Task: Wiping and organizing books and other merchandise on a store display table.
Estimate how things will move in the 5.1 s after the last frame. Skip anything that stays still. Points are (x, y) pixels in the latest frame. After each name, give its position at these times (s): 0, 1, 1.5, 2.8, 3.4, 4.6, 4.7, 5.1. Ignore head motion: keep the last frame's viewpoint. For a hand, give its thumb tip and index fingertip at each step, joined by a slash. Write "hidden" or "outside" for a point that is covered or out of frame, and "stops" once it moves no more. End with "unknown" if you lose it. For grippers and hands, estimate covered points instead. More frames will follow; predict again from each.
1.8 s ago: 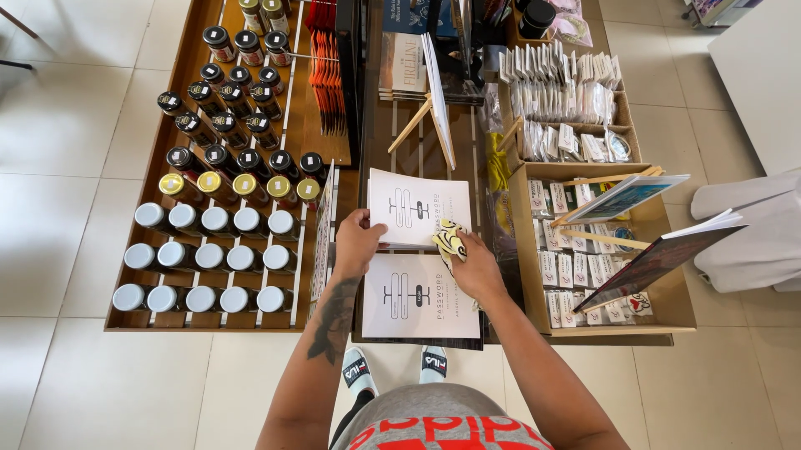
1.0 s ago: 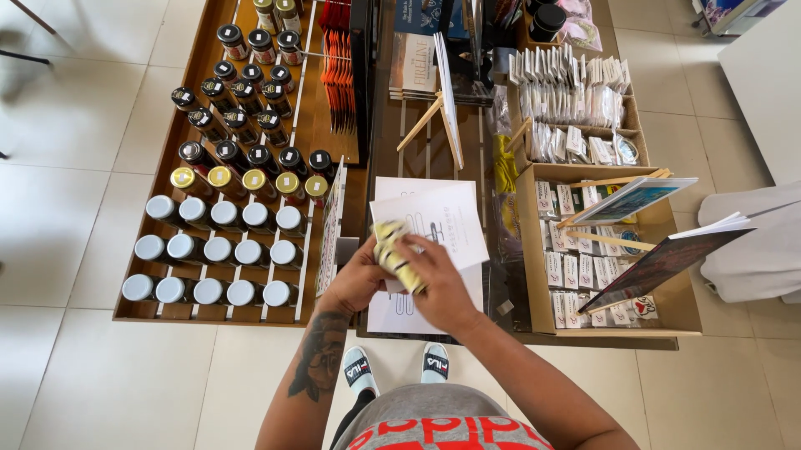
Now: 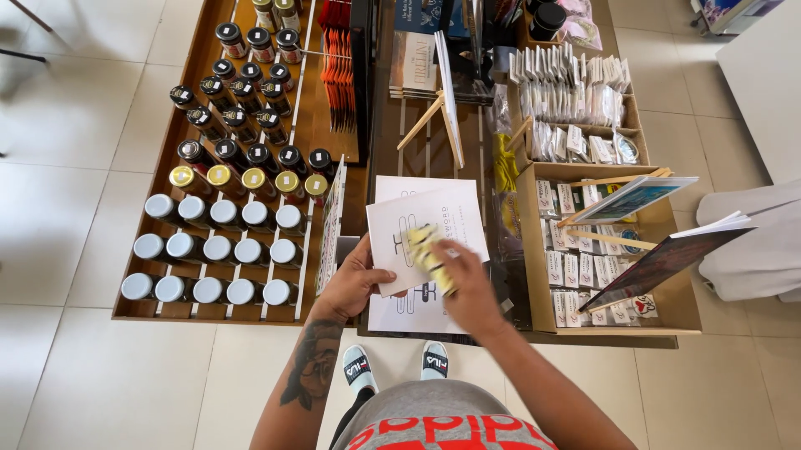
yellow cloth with dark stripes: (429, 256) (463, 301) (509, 283) (454, 231) (453, 232) (416, 214) (387, 235) (427, 233)
white Password booklet: (425, 240) (438, 219) (429, 272) (418, 322) stops
white Password booklet: (423, 186) (423, 186) (423, 186) (423, 186) (423, 203) (451, 298) (452, 288) (424, 273)
left hand: (392, 279)/(391, 227) (389, 241)/(387, 220) (388, 281)/(368, 250) (389, 229)/(379, 227) (383, 224)/(368, 207) (407, 278)/(410, 229) (408, 263)/(410, 231) (396, 255)/(393, 223)
right hand: (450, 289)/(431, 248) (452, 253)/(442, 252) (482, 266)/(485, 262) (451, 238)/(460, 225) (450, 239)/(458, 226) (426, 245)/(410, 203) (399, 271)/(375, 236) (437, 264)/(426, 225)

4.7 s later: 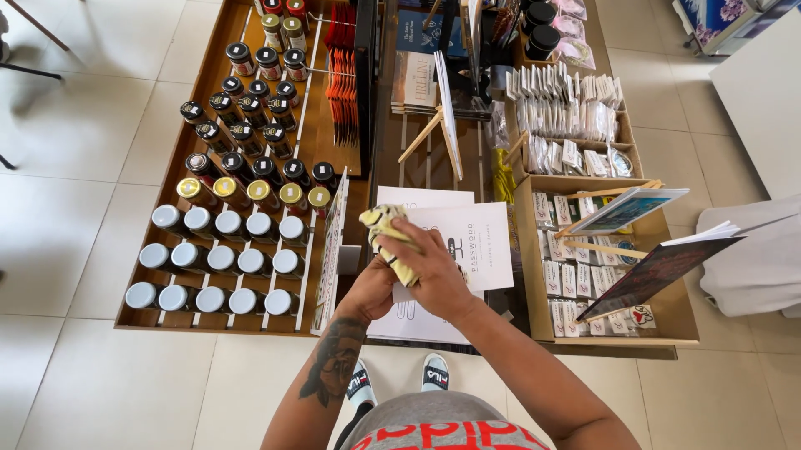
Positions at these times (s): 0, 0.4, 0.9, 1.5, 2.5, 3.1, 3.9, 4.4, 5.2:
yellow cloth with dark stripes: (390, 238) (429, 238) (425, 233) (401, 244) (434, 205) (503, 273) (484, 236) (446, 229) (428, 231)
white Password booklet: (451, 250) (429, 242) (431, 244) (439, 251) (451, 253) (428, 262) (430, 282) stops
left hand: (410, 267)/(413, 237) (399, 259)/(396, 229) (393, 248)/(396, 229) (396, 258)/(402, 237) (396, 251)/(399, 232) (386, 262)/(375, 235) (390, 257)/(368, 231) (387, 220)/(369, 210) (393, 229)/(394, 202)
right hand: (401, 273)/(379, 238) (438, 268)/(428, 229) (434, 268)/(422, 224) (410, 276)/(396, 240) (491, 237)/(467, 225) (484, 260)/(486, 251) (486, 251)/(488, 228) (459, 256)/(445, 228) (443, 255)/(428, 223)

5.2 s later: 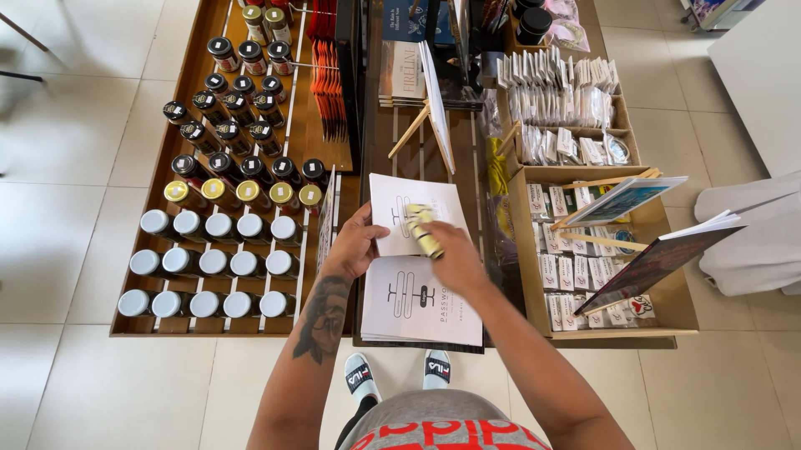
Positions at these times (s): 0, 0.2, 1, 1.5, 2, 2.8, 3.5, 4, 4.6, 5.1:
yellow cloth with dark stripes: (423, 231) (403, 236) (503, 208) (504, 233) (505, 262) (472, 264) (427, 277) (424, 276) (428, 279) (443, 266)
white Password booklet: (418, 215) (409, 221) (423, 244) (426, 239) (425, 267) (432, 296) (416, 302) stops
left hand: (387, 231)/(387, 202) (374, 239)/(370, 204) (376, 263)/(375, 230) (375, 254)/(377, 233) (380, 274)/(369, 245) (399, 299)/(380, 252) (408, 285)/(398, 252) (407, 285)/(397, 251) (408, 288)/(399, 252) (425, 272)/(414, 227)
right hand: (439, 255)/(422, 223) (427, 271)/(401, 232) (491, 217)/(489, 204) (489, 225)/(472, 216) (491, 239)/(488, 233) (484, 281)/(474, 254) (444, 313)/(418, 280) (439, 314)/(416, 277) (441, 319)/(418, 281) (444, 267)/(446, 251)

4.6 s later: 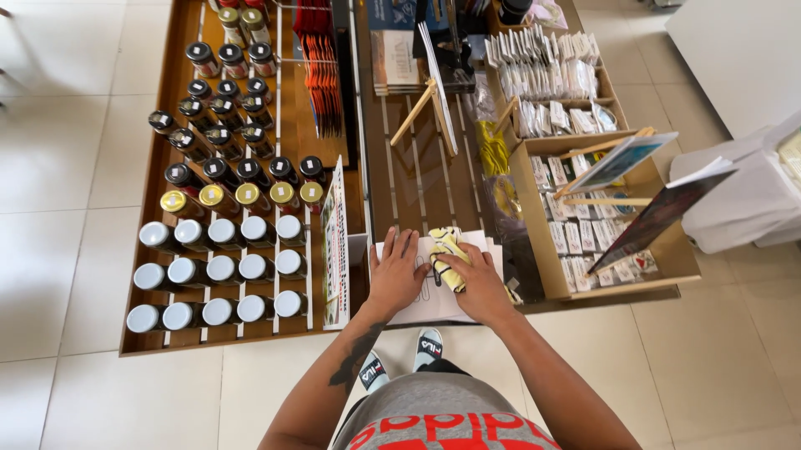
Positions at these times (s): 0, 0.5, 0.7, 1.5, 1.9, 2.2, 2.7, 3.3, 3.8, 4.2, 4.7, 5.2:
yellow cloth with dark stripes: (447, 255) (460, 240) (459, 221) (420, 177) (445, 187) (444, 188) (413, 176) (410, 187) (407, 179) (406, 174) (453, 186) (460, 187)
left hand: (427, 267)/(413, 233) (444, 249)/(428, 206) (450, 227)/(442, 206) (404, 219)/(404, 194) (419, 212)/(429, 192) (428, 224)/(432, 197) (391, 205)/(403, 182) (391, 226)/(397, 198) (390, 213)/(396, 189) (388, 206)/(398, 180) (436, 224)/(441, 196) (444, 230)/(449, 195)
right hand: (464, 291)/(438, 258) (462, 241)/(461, 226) (459, 223)/(455, 213) (413, 218)/(410, 187) (440, 219)/(444, 198) (439, 227)/(437, 186) (417, 204)/(408, 171) (402, 229)/(405, 185) (400, 218)/(404, 175) (398, 209)/(403, 168) (441, 227)/(449, 185) (444, 232)/(456, 184)

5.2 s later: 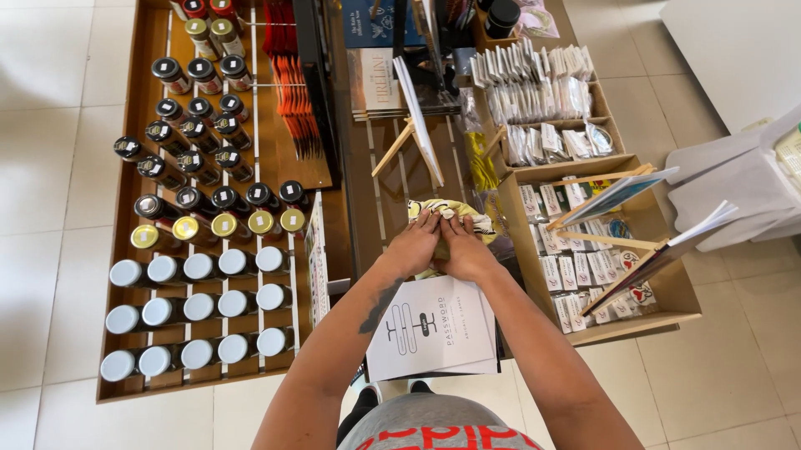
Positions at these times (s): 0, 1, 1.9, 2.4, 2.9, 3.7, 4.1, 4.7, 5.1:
yellow cloth with dark stripes: (449, 219) (404, 208) (445, 225) (443, 226) (441, 218) (429, 175) (392, 187) (393, 156) (433, 166)
small wooden easel with white booklet: (416, 122) (416, 122) (416, 122) (417, 117) (408, 115) (399, 86) (390, 80) (392, 71) (392, 82)
left hand: (432, 265)/(438, 226) (389, 250)/(393, 219) (395, 183)/(389, 170) (415, 134)/(403, 106) (405, 130)/(402, 106) (389, 102)/(385, 72) (380, 94)/(375, 64) (381, 89)/(373, 57) (384, 97)/(379, 67)
right hand: (433, 269)/(444, 215) (393, 252)/(399, 204) (406, 260)/(424, 212) (404, 257)/(421, 212) (405, 249)/(419, 204) (401, 189)/(408, 162) (365, 207)/(365, 179) (368, 163)/(375, 144) (413, 182)/(418, 159)

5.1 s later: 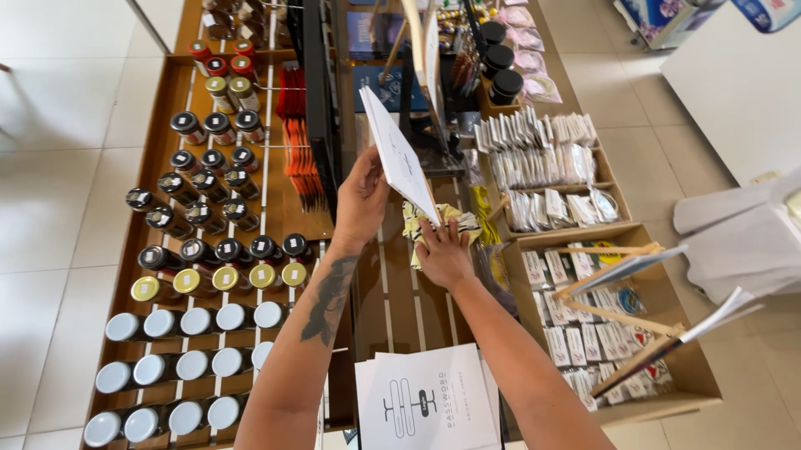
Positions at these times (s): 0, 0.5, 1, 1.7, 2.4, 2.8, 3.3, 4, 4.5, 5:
yellow cloth with dark stripes: (439, 228) (451, 276) (456, 289) (454, 284) (452, 281) (451, 281) (452, 280) (452, 282) (494, 335) (485, 342)
small wooden easel with white booklet: (399, 155) (422, 175) (436, 188) (497, 152) (473, 176) (475, 178) (485, 179) (488, 199) stops
left hand: (391, 174)/(387, 145) (414, 190)/(408, 165) (431, 199)/(424, 175) (484, 170)/(484, 137) (464, 188)/(461, 164) (466, 189)/(461, 166) (472, 195)/(469, 169) (408, 355)/(403, 329) (388, 398)/(380, 358) (396, 382)/(395, 365)
right hand: (419, 244)/(425, 219) (436, 304)/(436, 272) (451, 315)/(442, 287) (448, 309)/(440, 283) (446, 309)/(439, 282) (447, 310)/(439, 282) (449, 307)/(439, 281) (461, 304)/(457, 282) (513, 334)/(500, 306) (482, 357)/(483, 328)

